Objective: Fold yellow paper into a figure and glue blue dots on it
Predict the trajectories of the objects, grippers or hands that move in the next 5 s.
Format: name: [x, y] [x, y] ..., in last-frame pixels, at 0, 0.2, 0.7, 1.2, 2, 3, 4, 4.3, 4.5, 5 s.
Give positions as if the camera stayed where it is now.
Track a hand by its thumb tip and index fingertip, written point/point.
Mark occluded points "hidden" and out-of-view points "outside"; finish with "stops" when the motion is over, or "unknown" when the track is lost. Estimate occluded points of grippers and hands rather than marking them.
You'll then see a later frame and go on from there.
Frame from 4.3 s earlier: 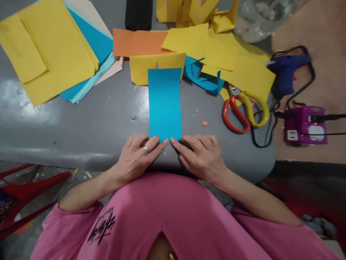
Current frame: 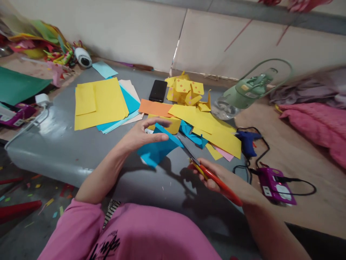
blue rectangular paper sheet: [158, 149] [155, 155] [150, 168] [150, 172] [154, 166] [147, 172] stops
red and yellow handled scissors: [204, 170] [204, 173] [204, 179] [203, 179] [202, 179] [202, 187] [205, 187] [204, 189] stops
left hand: [170, 137]/[167, 123] [168, 139]/[164, 137] [171, 154]/[171, 147] [169, 153]/[168, 151] [171, 151]/[178, 148] [171, 158]/[173, 157] [171, 156]/[169, 153] [172, 158]/[168, 156] [172, 159]/[168, 156] [171, 161]/[167, 158]
right hand: [197, 181]/[188, 170] [199, 182]/[189, 172] [198, 182]/[188, 183] unknown

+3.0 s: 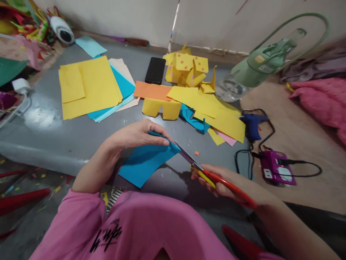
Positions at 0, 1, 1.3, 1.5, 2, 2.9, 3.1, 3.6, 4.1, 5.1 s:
right hand: [201, 181]/[192, 179] [212, 191]/[202, 184] [209, 193]/[199, 186] [205, 191]/[195, 185] [210, 196]/[201, 189] [210, 195]/[197, 187] [207, 193]/[197, 187] [204, 193]/[198, 189] [207, 194]/[202, 189] [202, 192]/[197, 186]

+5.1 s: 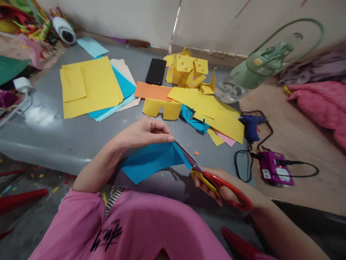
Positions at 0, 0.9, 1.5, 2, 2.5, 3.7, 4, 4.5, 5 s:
blue rectangular paper sheet: [150, 160] [152, 160] [155, 164] [155, 165] [155, 165] [153, 141] [134, 124] stops
narrow blue paper strip: hidden hidden hidden hidden hidden [164, 108] [137, 78] [208, 117] [197, 124]
red and yellow handled scissors: [203, 174] [202, 171] [204, 172] [204, 173] [203, 174] [218, 159] [209, 155] [221, 158] [221, 158]
left hand: [176, 142]/[170, 141] [177, 139]/[171, 140] [176, 145]/[171, 142] [173, 145]/[171, 143] [173, 147]/[169, 146] [153, 108]/[152, 114] [121, 85]/[126, 80] [182, 124]/[202, 116] [191, 132]/[190, 127]
right hand: [202, 191]/[197, 186] [202, 189]/[194, 183] [207, 190]/[196, 184] [204, 191]/[197, 184] [205, 193]/[200, 186] [211, 165]/[220, 163] [211, 162]/[211, 156] [214, 115]/[198, 123] [194, 124]/[196, 120]

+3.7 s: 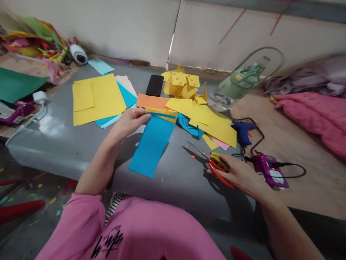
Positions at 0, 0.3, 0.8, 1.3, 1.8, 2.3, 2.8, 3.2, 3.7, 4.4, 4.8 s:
blue rectangular paper sheet: [152, 146] [135, 130] stops
narrow blue paper strip: [162, 116] [139, 91] [198, 122] [190, 129] [192, 129] [183, 136] [182, 140] [179, 135] [179, 136] [180, 135] [178, 133]
red and yellow handled scissors: [214, 162] [205, 159] [211, 156] stops
left hand: [152, 115]/[152, 121] [127, 96]/[130, 92] [178, 128]/[193, 121] [186, 135]/[185, 131] [185, 137]/[184, 138] [185, 137]/[180, 130] [188, 141]/[179, 139] [185, 136]/[177, 134] [182, 134]/[176, 134] [182, 134]/[176, 136] [182, 130]/[173, 133]
right hand: [206, 167]/[215, 166] [207, 165]/[207, 160] [202, 120]/[191, 127] [187, 128]/[189, 125] [187, 129]/[192, 129] [183, 135]/[184, 137] [181, 141]/[189, 140] [179, 138]/[179, 141] [177, 139]/[179, 143] [178, 140]/[179, 143] [179, 137]/[179, 143]

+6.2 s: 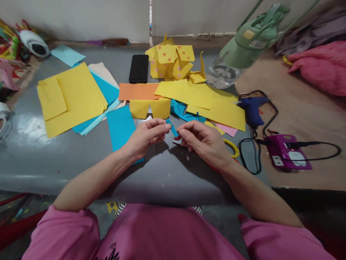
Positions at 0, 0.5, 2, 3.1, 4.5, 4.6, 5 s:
narrow blue paper strip: [172, 129] [173, 132] [174, 132] [176, 131] [181, 136] [181, 135] [179, 133]
left hand: [175, 124]/[166, 128] [181, 130]/[170, 134] [179, 132]/[169, 134] [181, 132]/[175, 135] [184, 136]/[180, 140] [184, 135]/[180, 140] [184, 137]/[179, 136]
right hand: [177, 130]/[176, 133] [177, 135]/[175, 136] [178, 136]/[173, 139] [177, 133]/[180, 133] [179, 133]/[182, 133] stops

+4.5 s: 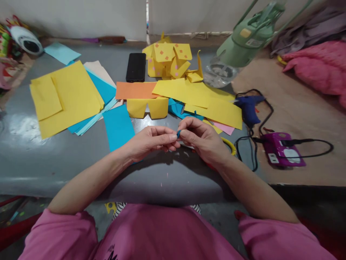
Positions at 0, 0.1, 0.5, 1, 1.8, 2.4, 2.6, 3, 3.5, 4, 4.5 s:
narrow blue paper strip: [178, 134] [178, 134] [177, 132] [174, 132] [175, 133] [174, 131] [174, 131] [182, 125] [174, 129] [175, 127] [176, 132]
left hand: [182, 135]/[178, 139] [182, 134]/[178, 139] [182, 135]/[177, 135] [180, 133]/[171, 136] [177, 132]/[172, 135] [177, 129]/[170, 133] [182, 134]/[172, 136] [172, 124]/[168, 130] [175, 130]/[169, 134] [176, 130]/[168, 134] [177, 130]/[167, 138]
right hand: [177, 131]/[180, 132] [178, 131]/[180, 132] [178, 128]/[182, 132] [176, 129]/[178, 132] [175, 128]/[181, 133] [175, 128]/[178, 131] [175, 129]/[178, 133] [182, 122]/[185, 126] [178, 126]/[177, 128] [180, 134]/[170, 136] [174, 138]/[171, 140]

